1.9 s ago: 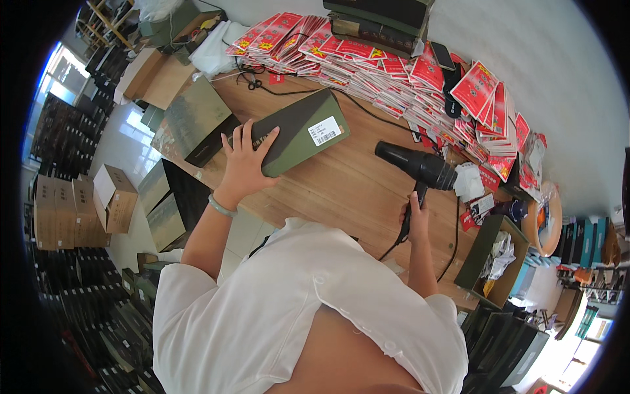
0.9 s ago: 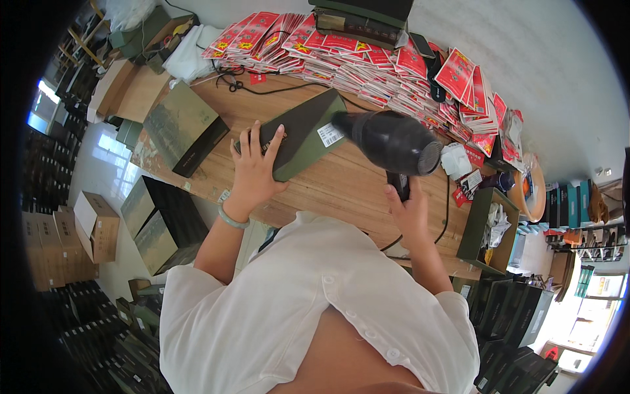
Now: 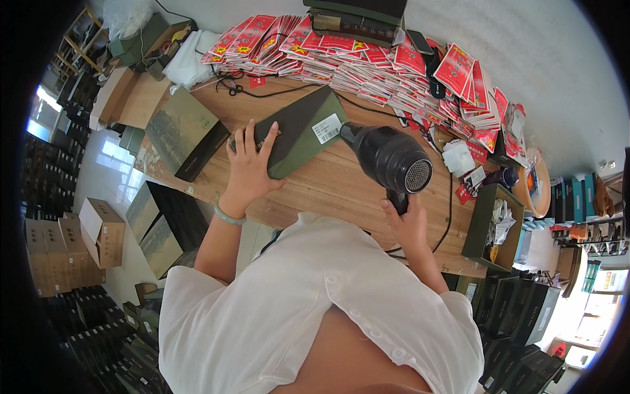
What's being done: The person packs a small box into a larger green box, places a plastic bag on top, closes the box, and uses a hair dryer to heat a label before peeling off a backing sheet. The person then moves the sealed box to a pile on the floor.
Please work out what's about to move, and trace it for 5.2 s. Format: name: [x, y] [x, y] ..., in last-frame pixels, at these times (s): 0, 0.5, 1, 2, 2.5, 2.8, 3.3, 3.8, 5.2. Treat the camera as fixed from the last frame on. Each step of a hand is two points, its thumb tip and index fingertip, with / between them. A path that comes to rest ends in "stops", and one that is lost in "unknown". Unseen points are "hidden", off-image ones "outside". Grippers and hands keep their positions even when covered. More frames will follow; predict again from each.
black hair dryer: [390, 160] [392, 149] [390, 133] [386, 126] [380, 125] [383, 132] [391, 141] [394, 132] [383, 132]
left hand: [279, 180]/[275, 125] [278, 179]/[275, 123] [278, 179]/[274, 121] [271, 152]/[264, 118] [269, 156]/[263, 117] [272, 154]/[262, 117] stops
right hand: [382, 200]/[398, 184] [385, 194]/[399, 178] [381, 179]/[396, 168] [375, 171]/[391, 156] [374, 174]/[389, 160] [376, 175]/[391, 161] [383, 189]/[400, 171] [384, 178]/[397, 169] [376, 174]/[392, 158]

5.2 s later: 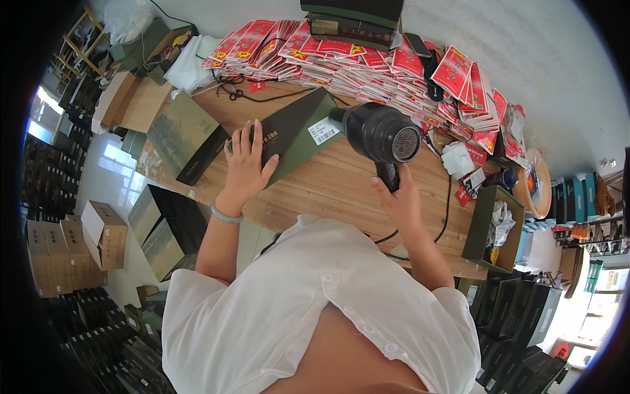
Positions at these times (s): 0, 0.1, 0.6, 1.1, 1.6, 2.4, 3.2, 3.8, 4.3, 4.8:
black hair dryer: [380, 135] [378, 132] [386, 149] [386, 143] [381, 126] [381, 124] [375, 130] [386, 140] [435, 131] [435, 176]
green shoe box with shipping label: [288, 134] [288, 134] [288, 133] [288, 133] [288, 133] [288, 132] [287, 133] [287, 130] [293, 131] [312, 163]
white barcode label: [323, 130] [323, 130] [323, 130] [323, 130] [323, 130] [323, 130] [323, 130] [323, 130] [345, 127] [370, 161]
right hand: [372, 177]/[389, 161] [373, 179]/[386, 167] [379, 192]/[394, 175] [378, 190]/[393, 176] [373, 172]/[386, 162] [372, 170]/[386, 160] [371, 174]/[384, 162] [378, 187]/[390, 176] [419, 157]/[420, 164] [424, 192]/[430, 202]

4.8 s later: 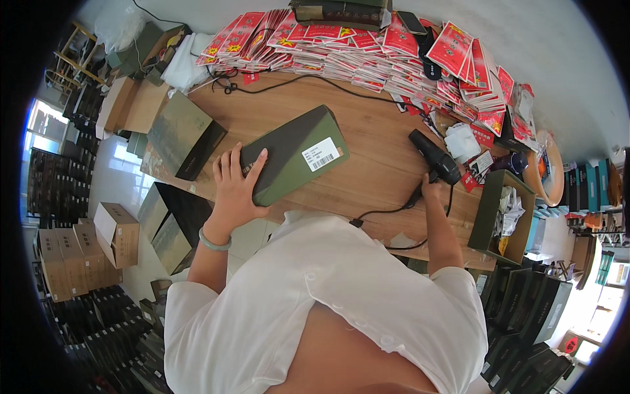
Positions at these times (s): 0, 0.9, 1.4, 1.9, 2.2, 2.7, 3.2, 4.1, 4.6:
black hair dryer: [436, 160] [418, 160] stops
white barcode label: [320, 154] [308, 157] [309, 159] [310, 157] [310, 155] [312, 154] [309, 153] [286, 172] [285, 172]
left hand: [265, 202]/[268, 153] [269, 204]/[274, 159] [269, 205]/[274, 159] [268, 202]/[274, 158] [267, 201]/[273, 156] [267, 200]/[273, 156] [267, 199]/[273, 155] [245, 191]/[268, 149] [247, 189]/[269, 147]
right hand: [427, 176]/[433, 186] [337, 141]/[326, 127] [339, 141]/[322, 128] [338, 140]/[324, 132] [338, 141]/[333, 124] [337, 134]/[337, 127] [337, 138]/[333, 131] [302, 151]/[296, 148] [309, 153]/[296, 153]

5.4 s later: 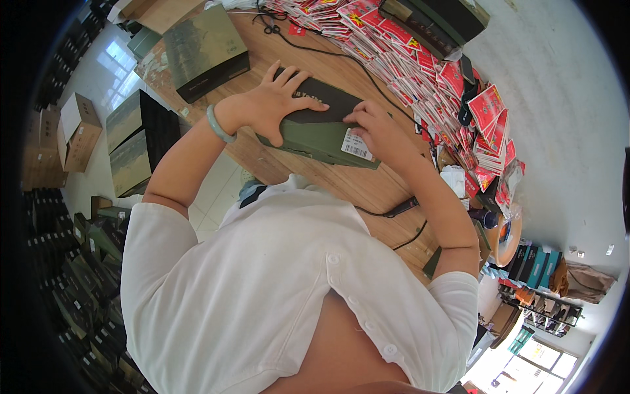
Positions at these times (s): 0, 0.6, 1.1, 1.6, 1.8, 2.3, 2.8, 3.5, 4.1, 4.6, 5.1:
green shoe box with shipping label: [329, 123] [331, 122] [334, 123] [332, 122] [337, 125] [342, 130] [394, 120] [382, 106] stops
green shoe box: [206, 53] [206, 53] [206, 53] [206, 53] [206, 53] [206, 53] [206, 53] [206, 53] [193, 59] [169, 63] [177, 60]
white barcode label: [357, 145] [356, 143] [369, 147] [383, 148] [391, 151] [434, 156] [409, 154] [254, 81] [225, 119] [233, 101] [222, 66]
left hand: [274, 139]/[324, 107] [275, 135]/[323, 106] [277, 136]/[322, 109] [274, 137]/[323, 110] [278, 139]/[327, 111] [285, 143]/[332, 114] [392, 122]/[405, 89] [176, 97]/[181, 102] [169, 99]/[184, 105] [139, 93]/[153, 99] [157, 82]/[148, 59]
right hand: [357, 129]/[353, 124] [365, 136]/[361, 131] [382, 138]/[379, 136] [394, 134]/[396, 137] [405, 138]/[406, 141] [443, 144]/[444, 145] [409, 156]/[431, 145] [254, 83]/[256, 73] [229, 118]/[230, 112] [239, 98]/[237, 86] [232, 65]/[223, 48]

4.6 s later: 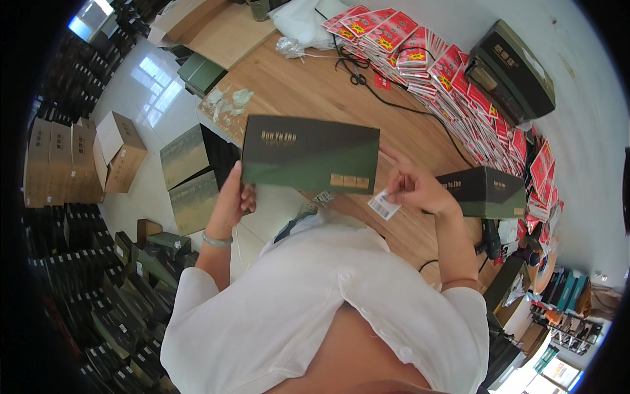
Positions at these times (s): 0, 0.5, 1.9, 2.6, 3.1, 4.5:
white barcode label: [385, 204] [364, 157] [348, 163] [345, 153] [342, 156] [352, 162]
left hand: [245, 166]/[258, 169] [272, 159]/[255, 128] [317, 188]/[338, 169] [327, 181]/[342, 148] [340, 189]/[365, 156] [343, 192]/[373, 167]
right hand: [390, 200]/[389, 190] [377, 161]/[367, 141] [348, 158]/[348, 136] [344, 142]/[358, 127] [381, 122]/[392, 125] [379, 151]/[382, 140]

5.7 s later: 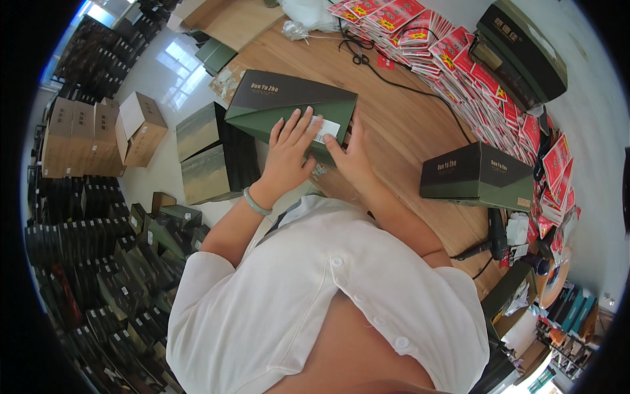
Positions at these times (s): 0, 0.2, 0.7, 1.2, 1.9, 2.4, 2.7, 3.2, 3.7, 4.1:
green shoe box with shipping label: [477, 177] [477, 177] [477, 177] [477, 177] [477, 177] [475, 180] [478, 202] [464, 221] [361, 155] [228, 229]
green shoe box: [291, 113] [290, 113] [298, 112] [267, 88] [256, 62] [269, 44] stops
white barcode label: [326, 131] [315, 129] [339, 132] [274, 143] [271, 105] [271, 80] [271, 66] hidden hidden hidden
left hand: [308, 155]/[318, 118] [292, 156]/[299, 117] [238, 102]/[258, 109] [221, 107]/[233, 103] [268, 101]/[266, 75] [264, 72]/[266, 51] [263, 112]/[257, 92] [287, 198]/[280, 175] [280, 248]/[275, 233] [241, 307]/[239, 302]
right hand: [326, 138]/[355, 110] [324, 137]/[354, 111] [367, 95]/[339, 103] [289, 101]/[294, 99] [313, 127]/[319, 128] [469, 178]/[489, 188] [476, 224]/[482, 230] [464, 274]/[456, 264] [401, 239]/[392, 219] [234, 245]/[245, 219]

